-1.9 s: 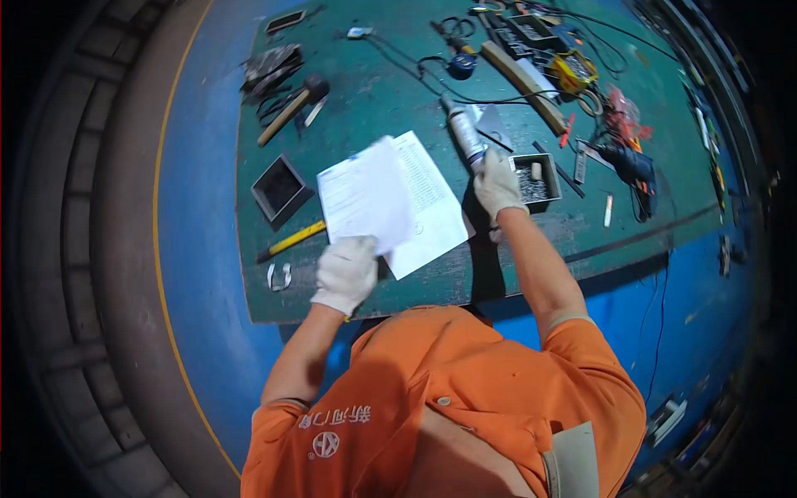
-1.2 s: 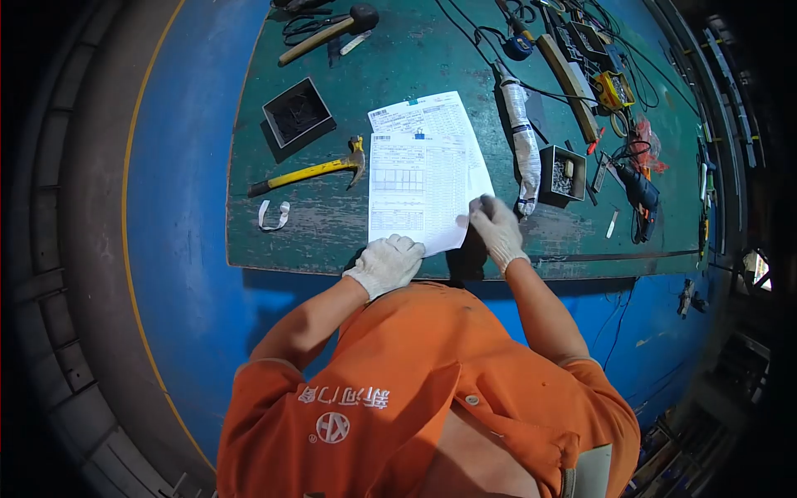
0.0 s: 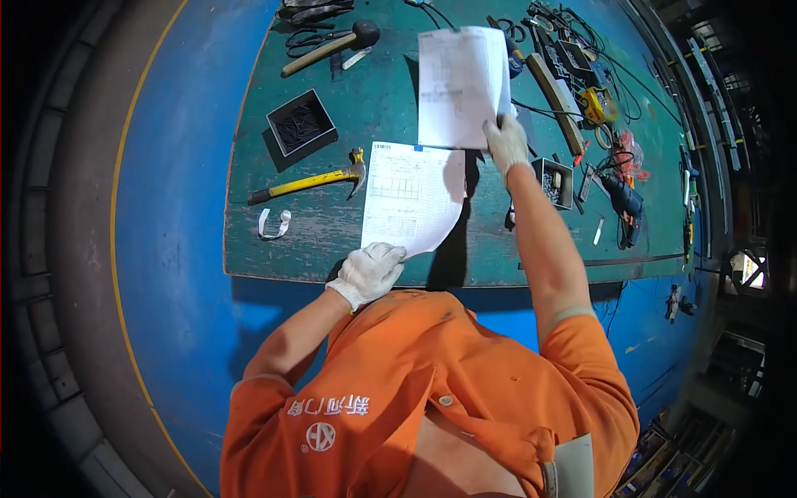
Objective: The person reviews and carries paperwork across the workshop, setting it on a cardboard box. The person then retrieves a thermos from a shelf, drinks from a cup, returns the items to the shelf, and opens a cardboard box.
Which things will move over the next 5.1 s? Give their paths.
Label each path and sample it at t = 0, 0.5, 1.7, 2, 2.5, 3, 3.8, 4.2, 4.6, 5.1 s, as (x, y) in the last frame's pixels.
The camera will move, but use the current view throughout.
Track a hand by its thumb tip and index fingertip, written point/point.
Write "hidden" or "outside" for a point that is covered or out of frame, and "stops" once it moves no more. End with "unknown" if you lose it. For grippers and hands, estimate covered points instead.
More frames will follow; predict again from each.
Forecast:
paperwork with blue clip: (412, 199) (421, 199) (423, 208) (423, 208) (423, 205) (422, 205) (423, 206) (422, 207) (425, 210) (429, 201)
paperwork with green clip: (463, 87) (438, 88) stops
left hand: (399, 263)/(398, 254) (425, 264)/(425, 254) (439, 235)/(438, 242) (438, 234)/(438, 241) (437, 237)/(433, 238) (439, 244)/(434, 245) (427, 270)/(430, 251) (407, 264)/(412, 248) (409, 261)/(411, 250) (418, 257)/(417, 250)
right hand: (490, 125)/(493, 125) (468, 224)/(480, 217) (440, 277)/(448, 246) (439, 279)/(444, 247) (441, 276)/(448, 248) (452, 269)/(462, 246) (460, 243)/(453, 236) (473, 226)/(468, 224) (469, 162)/(478, 149) (439, 110)/(455, 104)

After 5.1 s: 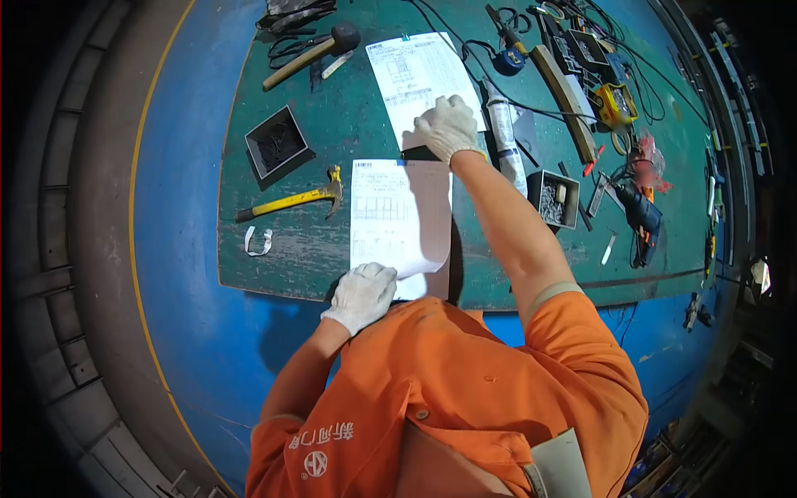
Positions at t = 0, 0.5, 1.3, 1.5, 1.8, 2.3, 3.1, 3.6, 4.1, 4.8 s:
paperwork with blue clip: (401, 224) (403, 223) (409, 272) (409, 272) (409, 272) (409, 272) (409, 272) (409, 272) hidden hidden
paperwork with green clip: (421, 87) (419, 86) (436, 144) (401, 165) (366, 179) (339, 224) (574, 435) (606, 457) (623, 444) (623, 449)
left hand: (389, 283)/(390, 275) (389, 283)/(388, 273) (330, 181)/(327, 145) (312, 161)/(329, 124) (305, 187)/(313, 159) (280, 228)/(290, 223) (562, 397)/(573, 377) (612, 434)/(613, 427) (647, 420)/(645, 413) (650, 355)/(645, 348)
right hand: (417, 120)/(438, 111) (444, 91)/(464, 88) (500, 217)/(505, 190) (476, 229)/(488, 196) (441, 230)/(453, 194) (404, 254)/(436, 190) (563, 439)/(580, 411) (586, 459)/(588, 455) (598, 455)/(596, 452) (606, 459)/(604, 457)

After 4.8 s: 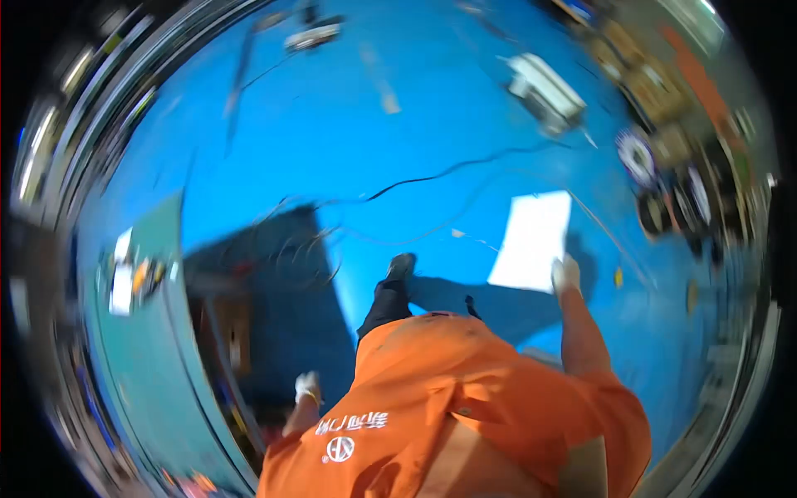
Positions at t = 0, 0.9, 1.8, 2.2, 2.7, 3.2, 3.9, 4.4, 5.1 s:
paperwork with green clip: (532, 240) (598, 168) (654, 165) (670, 114) (655, 60) (637, 44) (630, 37) stops
white work glove: hidden hidden hidden hidden hidden hidden (611, 11) outside outside
left hand: (311, 347)/(310, 350) (424, 96)/(420, 102) (615, 73)/(609, 75) (593, 70)/(589, 72) (619, 36)/(616, 38) (617, 48)/(616, 52) (598, 3)/(599, 5) outside outside
right hand: (560, 263)/(555, 261) (608, 182)/(606, 189) (658, 177)/(657, 182) (678, 119)/(676, 122) (664, 60)/(662, 62) (645, 46)/(644, 49) (609, 4)/(602, 4) outside outside

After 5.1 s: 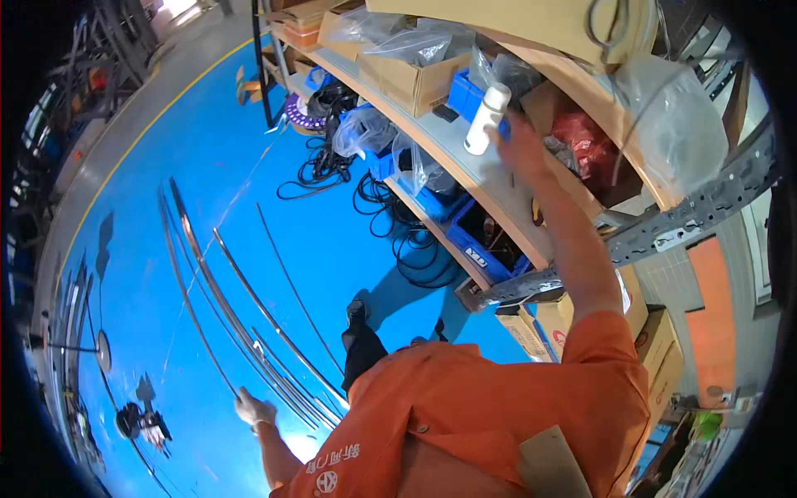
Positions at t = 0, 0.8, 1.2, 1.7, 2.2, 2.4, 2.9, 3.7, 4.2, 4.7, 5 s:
cream thermos bottle: (487, 121) (475, 116) (341, 223) (330, 243) (329, 240) (330, 231) (337, 241) (347, 215) (338, 222) (402, 198) (491, 190)
cream thermos cup lid: (497, 97) (486, 94) (333, 180) (291, 193) (306, 190) (319, 166) (481, 160) stops
white work glove: (259, 410) (279, 267) (347, 159) (361, 205) (368, 203) (371, 203) (378, 201) (371, 199) (368, 212) (352, 200) (279, 272)
left hand: (239, 386)/(249, 388) (265, 241)/(268, 249) (349, 164)/(356, 169) (377, 205)/(384, 213) (376, 208)/(388, 208) (380, 204)/(389, 207) (375, 185)/(375, 196) (376, 182)/(382, 190) (370, 200)/(372, 199) (333, 176)/(335, 183) (279, 250)/(281, 260)
right hand: (487, 132)/(502, 117) (464, 107)/(480, 90) (317, 195)/(325, 157) (291, 209)/(278, 185) (308, 196)/(293, 180) (314, 181)/(303, 164) (469, 171)/(486, 149) (334, 192)/(336, 168) (329, 212)/(333, 172) (378, 205)/(396, 163) (473, 183)/(494, 169)

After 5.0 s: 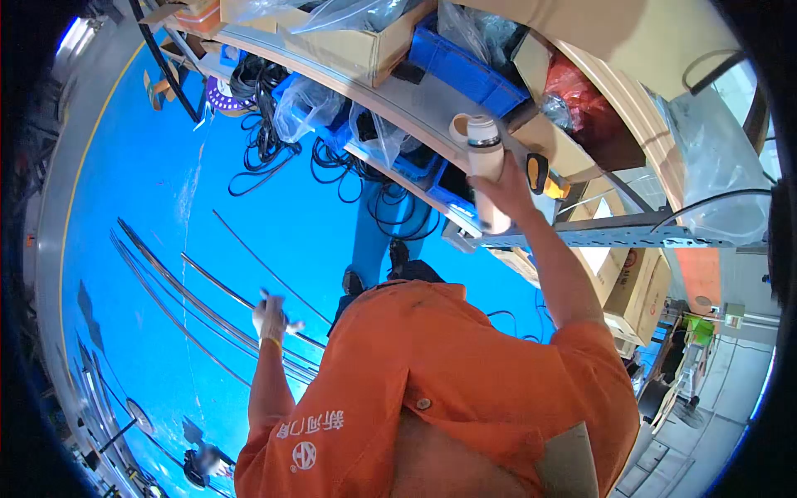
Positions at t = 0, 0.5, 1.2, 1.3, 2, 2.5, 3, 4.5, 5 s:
cream thermos bottle: (488, 174) (503, 166) (508, 158) (507, 157) (506, 159) (498, 163) (491, 129) (440, 72) (440, 72)
cream thermos cup lid: (461, 127) (461, 127) (461, 127) (461, 127) (461, 127) (461, 127) (461, 127) (454, 149) (405, 279)
white work glove: (283, 317) (301, 313) (301, 334) (294, 327) (297, 333) (303, 331) (287, 334) (303, 326) (288, 307)
left hand: (272, 296)/(278, 302) (279, 308)/(284, 316) (278, 319)/(282, 325) (280, 314)/(285, 322) (282, 318)/(286, 324) (281, 318)/(286, 323) (271, 320)/(277, 326) (283, 312)/(287, 320) (275, 297)/(278, 303)
right hand: (474, 182)/(493, 156) (491, 171)/(499, 149) (499, 170)/(509, 146) (498, 167)/(507, 143) (498, 167)/(507, 143) (484, 168)/(497, 145) (475, 138)/(499, 110) (437, 165)/(460, 135) (395, 317)/(385, 223)

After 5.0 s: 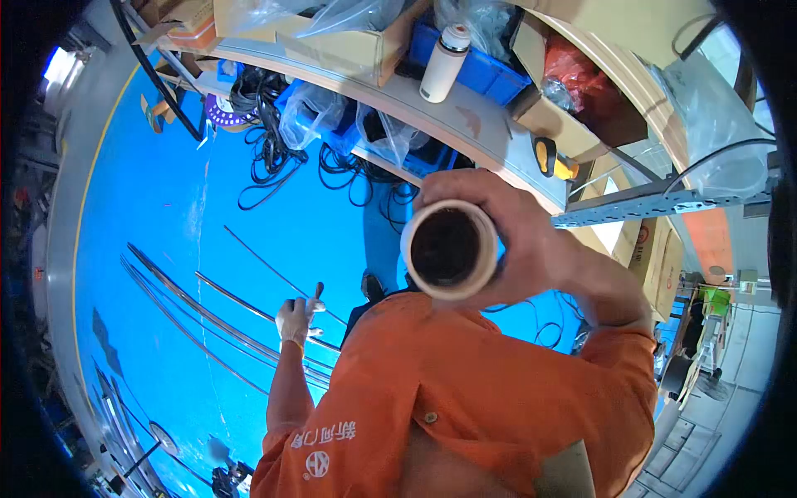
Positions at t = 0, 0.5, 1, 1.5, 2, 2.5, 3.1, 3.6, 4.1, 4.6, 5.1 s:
cream thermos cup lid: (450, 249) outside outside outside outside outside outside outside outside outside outside
white work glove: (313, 311) (301, 352) (302, 356) (294, 354) (299, 366) (364, 377) (433, 424) (484, 441) (503, 417) (527, 390) (523, 376)
left hand: (299, 302)/(302, 309) (284, 334)/(287, 339) (279, 345)/(283, 348) (275, 344)/(283, 348) (280, 357)/(289, 359) (341, 384)/(349, 384) (416, 436)/(426, 429) (477, 453)/(483, 445) (500, 432)/(507, 422) (519, 398)/(524, 393) (518, 380)/(520, 381)
right hand: (440, 293)/(428, 195) (383, 482)/(302, 478) outside outside outside outside outside outside outside outside outside

